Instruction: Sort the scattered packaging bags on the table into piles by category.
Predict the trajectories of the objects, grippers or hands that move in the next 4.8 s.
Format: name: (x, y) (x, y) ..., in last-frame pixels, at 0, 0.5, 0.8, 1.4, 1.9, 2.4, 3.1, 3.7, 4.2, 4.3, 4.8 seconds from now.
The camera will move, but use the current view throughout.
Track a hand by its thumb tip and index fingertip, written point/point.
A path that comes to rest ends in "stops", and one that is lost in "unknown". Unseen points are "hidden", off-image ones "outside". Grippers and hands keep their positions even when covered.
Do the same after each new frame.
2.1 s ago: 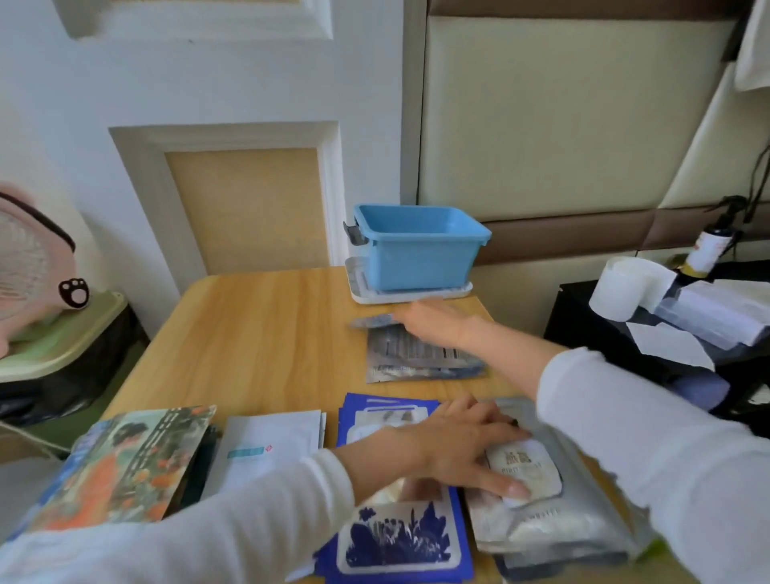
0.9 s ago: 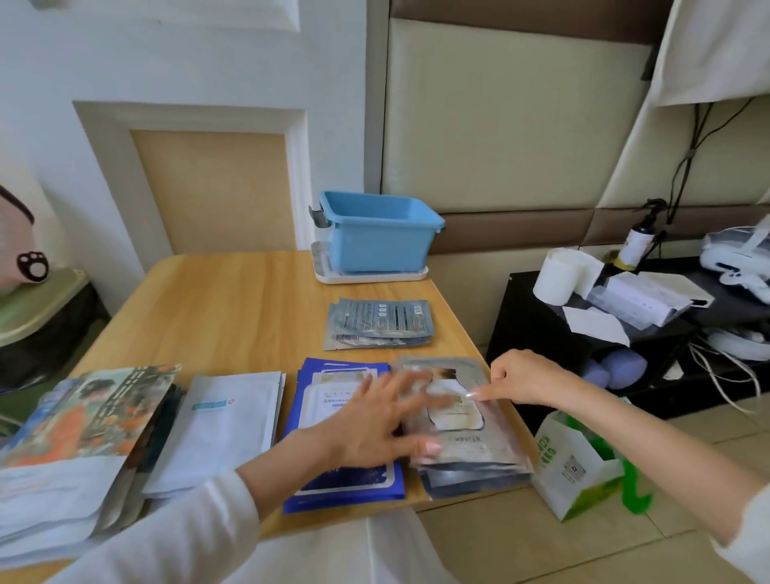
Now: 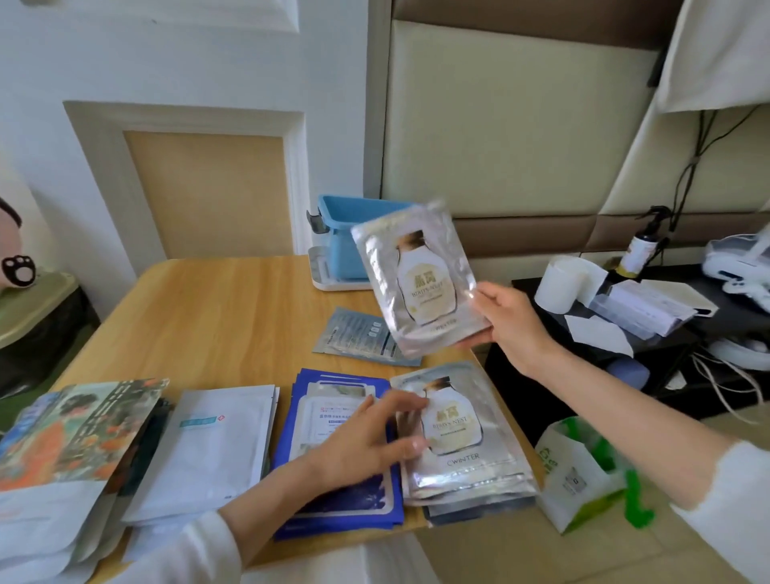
silver mask packet with bottle print: (421, 279) (455, 423) (457, 434) (457, 434) hidden hidden hidden hidden hidden hidden hidden
silver mask packet with bottle print: (365, 337) (365, 337) (365, 337) (376, 283) (464, 422) (456, 434) (456, 422) (397, 297) (358, 324) stops
stack of silver mask packets: (462, 446) (462, 446) (462, 446) (462, 446) (462, 446) (462, 446) (463, 429) (401, 294) (362, 321) (365, 322) (363, 315)
left hand: (431, 447)/(430, 405) (421, 427)/(430, 394) (432, 455)/(438, 408) (432, 456)/(441, 406) (421, 459)/(404, 406) (419, 436)/(416, 404) (439, 492)/(424, 422) (351, 297)/(318, 247) (338, 335)/(321, 304) stops
right hand: (469, 297)/(455, 310) (498, 433)/(506, 453) (447, 326)/(454, 330) (407, 298)/(408, 310) (482, 433)/(491, 446) (472, 437)/(497, 418) (449, 423)/(451, 414) (406, 279)/(395, 261) (389, 305)/(395, 280) (391, 330)/(395, 308) (383, 333)/(391, 305)

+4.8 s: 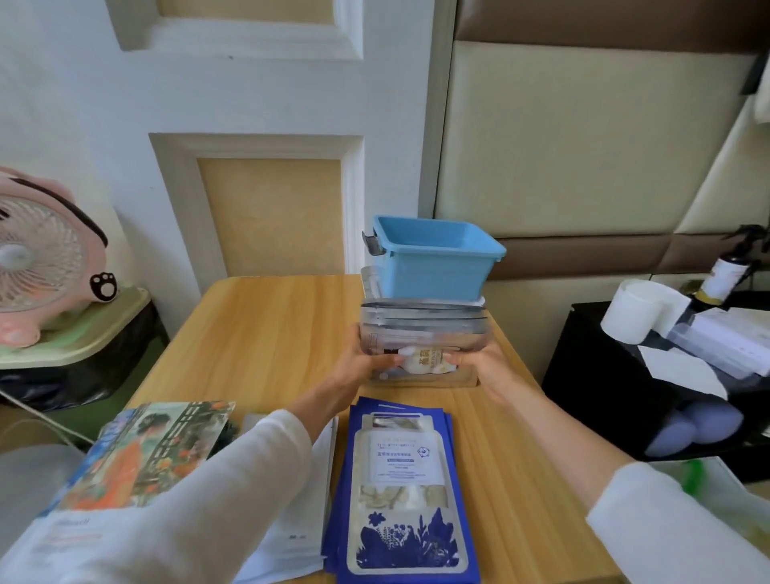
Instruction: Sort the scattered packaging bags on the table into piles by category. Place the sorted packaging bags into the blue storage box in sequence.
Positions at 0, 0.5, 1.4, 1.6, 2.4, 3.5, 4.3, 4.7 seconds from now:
silver mask packet with bottle print: (423, 359) (424, 360) (422, 367) (421, 364) (419, 374) (376, 238) hidden hidden
stack of silver mask packets: (423, 343) (424, 345) (422, 354) (421, 354) (418, 367) (372, 226) (352, 340) (364, 347)
blue plastic storage box: (434, 258) (434, 258) (434, 258) (438, 258) (371, 284) (373, 310) (370, 309) (375, 312)
left hand: (403, 365)/(381, 334) (405, 360)/(385, 329) (361, 351)/(374, 337) (391, 257)/(396, 222) (300, 309)/(294, 305) (316, 354)/(309, 351) (311, 372)/(309, 360) (315, 376)/(315, 360)
right hand: (443, 363)/(450, 332) (442, 363)/(446, 332) (423, 365)/(410, 320) (425, 364)/(423, 335) (436, 345)/(426, 343) (411, 219)/(410, 202) (365, 359)/(336, 318) (341, 366)/(335, 348)

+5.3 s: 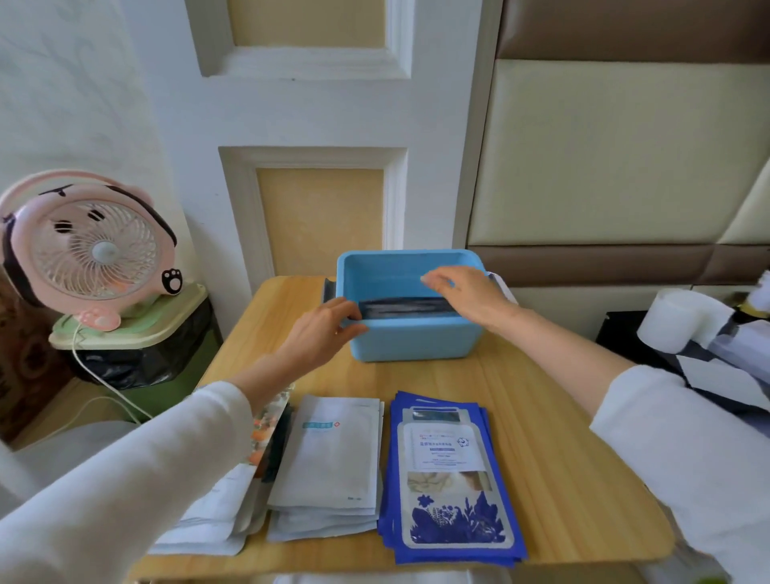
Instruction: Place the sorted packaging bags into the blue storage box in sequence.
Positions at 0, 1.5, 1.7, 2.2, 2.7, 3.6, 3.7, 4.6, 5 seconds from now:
stack of silver mask packets: (407, 309) (407, 309) (407, 309) (407, 309) (407, 309) (407, 309) (407, 309) (407, 309) (432, 359)
blue plastic storage box: (413, 305) (414, 308) (414, 308) (414, 308) (414, 308) (414, 308) (411, 306) (426, 336) (426, 354)
stack of blue floral mask packets: (450, 478) (475, 391) (473, 386) (474, 385) (475, 376) (509, 296) (525, 260) (505, 259) (526, 276)
left hand: (365, 323)/(357, 320) (440, 402)/(434, 381) (441, 396)/(431, 379) (447, 401)/(435, 372) (451, 400)/(434, 381) (411, 320)/(393, 275) (394, 325)/(383, 287) (384, 406)/(402, 382) (436, 412)/(430, 325)
right hand: (423, 279)/(423, 286) (484, 374)/(477, 355) (516, 374)/(516, 346) (493, 406)/(497, 381) (494, 406)/(499, 378) (518, 311)/(514, 289) (530, 280)/(525, 260) (503, 278)/(511, 259) (524, 295)/(528, 271)

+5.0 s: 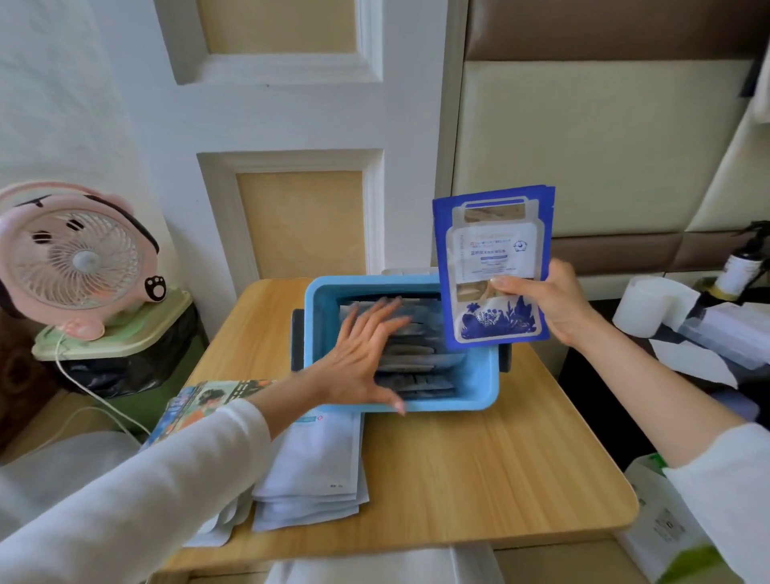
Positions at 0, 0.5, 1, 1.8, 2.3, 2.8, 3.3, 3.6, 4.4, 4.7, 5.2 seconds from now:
stack of silver mask packets: (407, 349) (401, 348) (401, 352) (401, 348) (399, 358) (400, 350) (395, 356) (404, 353) (411, 337) (411, 330) (396, 303)
blue plastic storage box: (401, 344) (401, 337) (400, 335) (398, 331) (400, 339) (396, 334) (397, 332) (397, 324) (396, 310) stops
stack of blue floral mask packets: (493, 267) (491, 262) (485, 258) (485, 257) (484, 261) (482, 259) (480, 259) (477, 253) (381, 313) (366, 308) (403, 299)
left hand: (413, 401)/(407, 318) (412, 319)/(402, 323) (403, 332)/(387, 302) (373, 314)/(370, 312) (363, 323)/(359, 296) (379, 328)/(351, 282) (362, 326)/(367, 329) (394, 400)/(429, 329) (404, 355)/(410, 319) (406, 358)/(402, 322) (406, 328)/(388, 288)
right hand: (492, 284)/(496, 263) (490, 279)/(495, 257) (484, 272)/(490, 253) (483, 270)/(490, 254) (483, 274)/(490, 254) (481, 271)/(489, 254) (478, 271)/(486, 253) (475, 265)/(483, 248) (400, 311)/(390, 310) (384, 305)/(386, 322) (423, 292)/(433, 303)

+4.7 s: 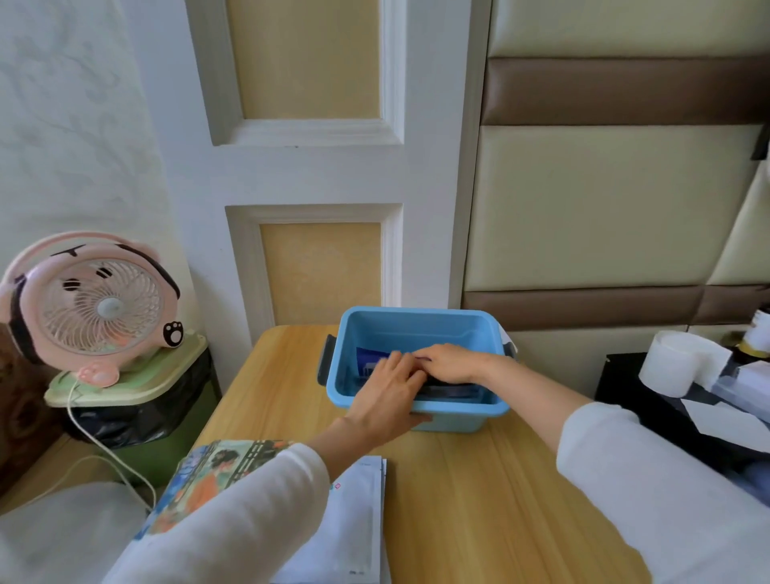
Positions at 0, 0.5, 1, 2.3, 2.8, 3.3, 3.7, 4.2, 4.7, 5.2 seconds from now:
stack of silver mask packets: (436, 391) (420, 362) (420, 362) (420, 362) (420, 362) (420, 362) (420, 362) (420, 362) (403, 360) (387, 374)
stack of blue floral mask packets: (387, 365) (426, 356) hidden (422, 356) (422, 356) (422, 356) (422, 356) (422, 356) hidden hidden
stack of white mask packets: (339, 524) (339, 524) (339, 524) (452, 481) (461, 462) (464, 460) (467, 469) (478, 480) (456, 399) (462, 388)
left hand: (429, 420)/(424, 380) (428, 386)/(409, 343) (419, 369)/(404, 335) (433, 468)/(420, 442) (446, 479)/(418, 424) (453, 487)/(425, 436) (451, 489)/(430, 443) (414, 349)/(398, 325) (420, 365)/(388, 379) (401, 384)/(407, 372)
right hand: (405, 361)/(407, 378) (445, 348)/(455, 360) (452, 361)/(440, 357) (458, 460)/(453, 436) (473, 473)/(484, 433) (475, 485)/(479, 447) (464, 471)/(440, 407) (483, 477)/(480, 458) (474, 412)/(457, 373) (477, 406)/(475, 373)

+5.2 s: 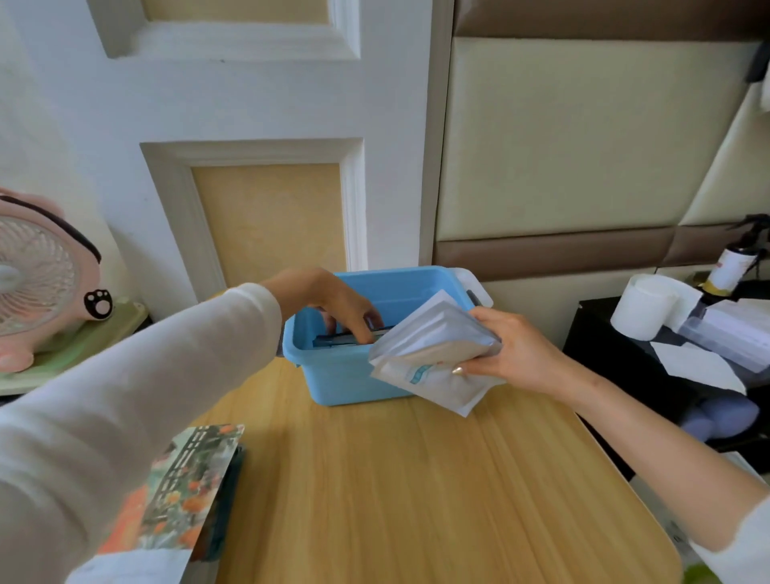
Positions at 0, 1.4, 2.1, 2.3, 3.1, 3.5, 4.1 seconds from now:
stack of silver mask packets: (351, 338) hidden (384, 307) (377, 314) (383, 338) stops
stack of blue floral mask packets: hidden (401, 293) (389, 289) (394, 294) (383, 333) stops
stack of white mask packets: (436, 353) (376, 323) (359, 338) (361, 342) (380, 345) stops
stack of colorful illustrated mask packets: (162, 512) (162, 512) (162, 512) (162, 512) (162, 512) (162, 512) (132, 569)
left hand: (367, 348)/(375, 334) (355, 318)/(352, 320) (360, 324)/(365, 298) (351, 333)/(366, 310) (339, 311)/(342, 337) (246, 320)/(227, 309) (187, 493)/(114, 476)
right hand: (453, 371)/(451, 334) (406, 342)/(417, 337) (377, 360)/(384, 361) (386, 345)/(394, 361) (400, 307)/(420, 331) (386, 278)/(382, 286) (185, 503)/(195, 484)

